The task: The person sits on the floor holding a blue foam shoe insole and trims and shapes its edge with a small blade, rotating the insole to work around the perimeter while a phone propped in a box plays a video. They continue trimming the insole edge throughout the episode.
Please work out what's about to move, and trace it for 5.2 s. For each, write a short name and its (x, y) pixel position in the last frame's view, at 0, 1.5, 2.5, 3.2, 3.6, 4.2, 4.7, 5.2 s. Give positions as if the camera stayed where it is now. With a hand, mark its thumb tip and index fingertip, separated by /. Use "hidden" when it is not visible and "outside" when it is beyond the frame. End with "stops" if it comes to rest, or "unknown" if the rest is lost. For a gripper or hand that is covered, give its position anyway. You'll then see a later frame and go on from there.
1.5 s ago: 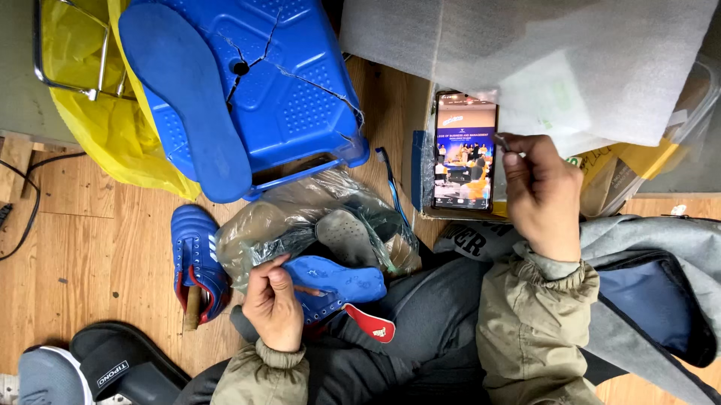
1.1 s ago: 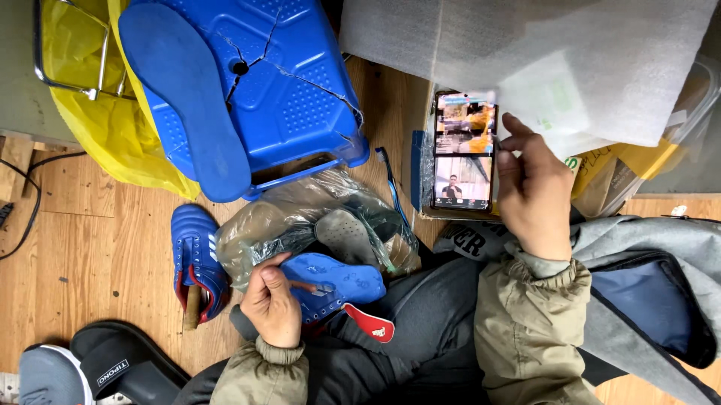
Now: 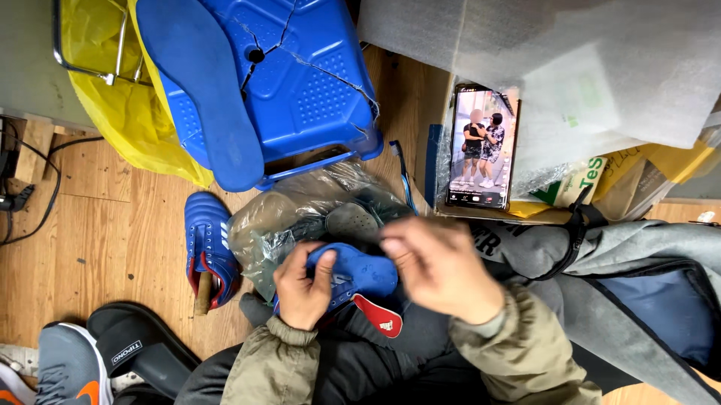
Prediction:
blue foam insole: (356, 271) (361, 237) (370, 235) (376, 231) (374, 230) (374, 231) (374, 225) (371, 232)
small blade with wooden handle: hidden (390, 279) (384, 288) (392, 271) (394, 267) (396, 263) (390, 279) (398, 266)
left hand: (332, 249)/(325, 246) (336, 289)/(329, 246) (343, 292)/(333, 252) (350, 288)/(338, 249) (348, 288)/(338, 251) stops
right hand: (386, 243)/(387, 240) (342, 274)/(340, 266) (340, 288)/(338, 280) (360, 267)/(351, 260) (371, 271)/(350, 258) (373, 263)/(356, 253) (359, 281)/(345, 269) (370, 261)/(358, 253)

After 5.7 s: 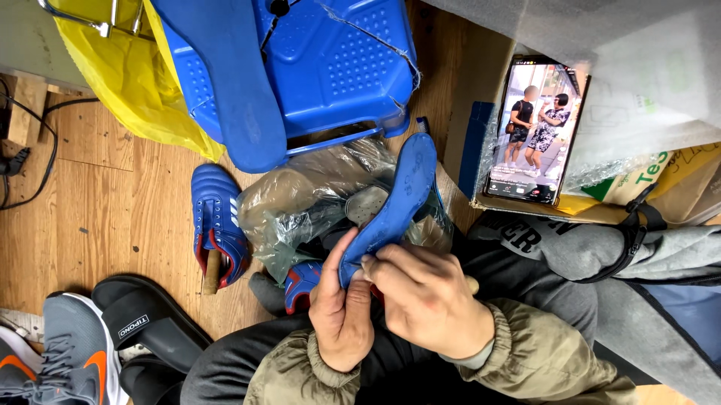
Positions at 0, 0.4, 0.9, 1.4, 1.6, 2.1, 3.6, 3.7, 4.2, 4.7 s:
blue foam insole: (398, 210) (396, 215) (392, 212) (406, 211) (402, 214) (397, 214) (374, 211) stops
small blade with wooden handle: (419, 272) (426, 265) (426, 250) (420, 263) (418, 263) (430, 247) (424, 256) (426, 249) (429, 243) (431, 230)
left hand: (362, 272)/(351, 232) (362, 269)/(352, 231) (361, 274)/(350, 236) (367, 269)/(359, 230) (369, 269)/(360, 231) (363, 268)/(353, 231) (343, 260)/(329, 221) stops
right hand: (385, 274)/(368, 262) (392, 264)/(374, 259) (397, 242)/(386, 236) (394, 260)/(379, 254) (391, 261)/(378, 252) (398, 237)/(395, 236) (393, 261)/(373, 249) (398, 251)/(376, 238) (399, 254)/(377, 241) (396, 238)/(382, 231)

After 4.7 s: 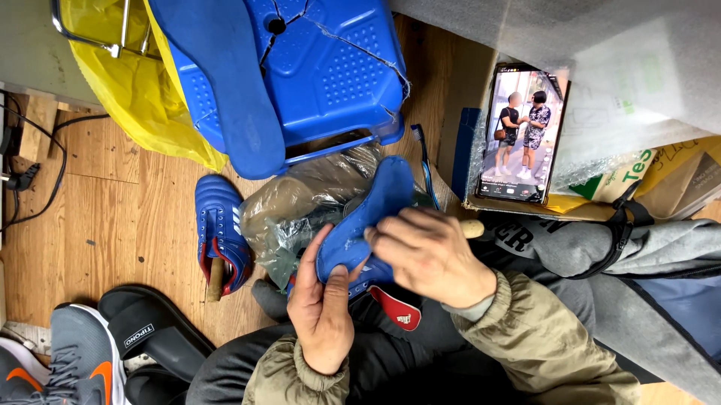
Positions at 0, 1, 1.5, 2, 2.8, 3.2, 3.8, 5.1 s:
blue foam insole: (367, 216) (366, 218) (364, 243) (391, 219) (389, 216) (388, 217) (383, 218) (389, 221)
small blade with wooden handle: (421, 233) (413, 237) (413, 251) (416, 259) (417, 261) (417, 255) (414, 258) (406, 268)
left hand: (339, 266)/(326, 227) (331, 267)/(322, 227) (346, 264)/(343, 228) (356, 267)/(347, 231) (355, 262)/(346, 232) (352, 264)/(340, 235) stops
right hand: (388, 242)/(375, 235) (385, 252)/(370, 248) (377, 249)/(374, 241) (368, 250)/(366, 237) (369, 258)/(364, 246) (370, 246)/(371, 240) (369, 248)/(368, 240) (359, 266)/(360, 255)

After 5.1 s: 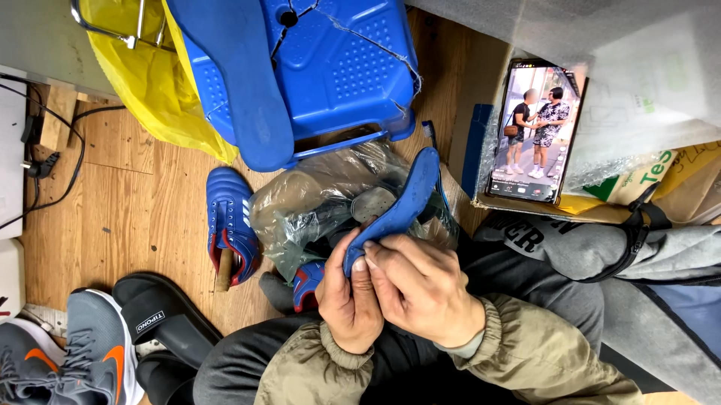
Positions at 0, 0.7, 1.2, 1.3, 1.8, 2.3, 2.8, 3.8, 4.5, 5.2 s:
blue foam insole: (400, 215) (399, 215) (403, 215) (400, 215) (404, 214) (405, 213) (383, 232) (375, 273) (389, 294) (375, 300)
small blade with wooden handle: (417, 263) (420, 259) (419, 262) (422, 260) (420, 262) (421, 260) (423, 249) (424, 236) (430, 219) (426, 226)
left hand: (360, 258)/(351, 231) (361, 260)/(351, 235) (362, 257)/(357, 231) (361, 258)/(353, 233) (362, 256)/(356, 231) (362, 255)/(356, 230) (355, 253)/(348, 224) (365, 254)/(364, 229) (404, 298)/(415, 255) (387, 283)/(400, 250)
right hand: (369, 259)/(371, 249) (375, 251)/(378, 242) (374, 253)/(374, 245) (375, 247)/(379, 240) (374, 252)/(374, 244) (374, 253)/(373, 243) (380, 246)/(380, 238) (388, 236)/(393, 243) (411, 202)/(396, 223) (394, 214)/(383, 208)

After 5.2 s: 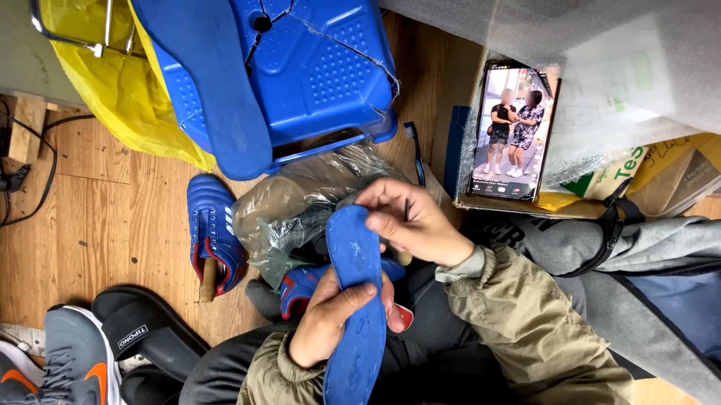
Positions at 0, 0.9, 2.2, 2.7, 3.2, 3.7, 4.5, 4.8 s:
blue foam insole: (358, 304) (358, 310) (352, 300) (339, 306) (343, 291) (340, 287) (339, 291) (338, 296)
small blade with wooden handle: (406, 227) (397, 237) (411, 214) (400, 229) (404, 234) (382, 230) (383, 251) (381, 248)
left hand: (369, 286)/(381, 253) (341, 265)/(381, 246) (297, 256)/(372, 266) (285, 257)/(349, 227) (349, 257)/(357, 257) (344, 253)/(355, 258) (274, 268)/(342, 222) (268, 277)/(347, 224)
right hand: (373, 218)/(362, 212) (383, 176)/(365, 176) (367, 221)/(369, 207) (378, 240)/(370, 236) (379, 254)/(371, 251) (370, 239)/(363, 228) (369, 262)/(361, 259) (374, 265)/(357, 254)

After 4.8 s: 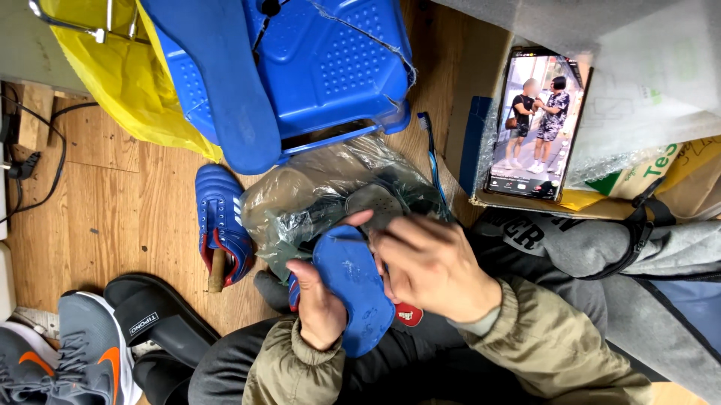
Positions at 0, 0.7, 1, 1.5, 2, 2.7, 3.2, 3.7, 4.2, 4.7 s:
small blade with wooden handle: (401, 241) (388, 251) (388, 256) (387, 254) (390, 256) (389, 257) (388, 259) (388, 252) (385, 259) (391, 250)
left hand: (285, 266)/(366, 215) (309, 254)/(380, 228) (308, 255)/(380, 230) (308, 257)/(382, 230) (310, 265)/(384, 234) (310, 271)/(375, 231) (315, 277)/(373, 235) (311, 284)/(364, 235) (305, 273)/(365, 235) (314, 277)/(367, 233)
right hand: (393, 258)/(377, 247) (394, 259)/(377, 250) (395, 268)/(377, 259) (396, 276)/(382, 263) (397, 271)/(386, 265) (385, 260)/(372, 254) (382, 260)/(371, 255) (380, 253)/(369, 248) (382, 264)/(372, 261) (382, 249)/(375, 252)

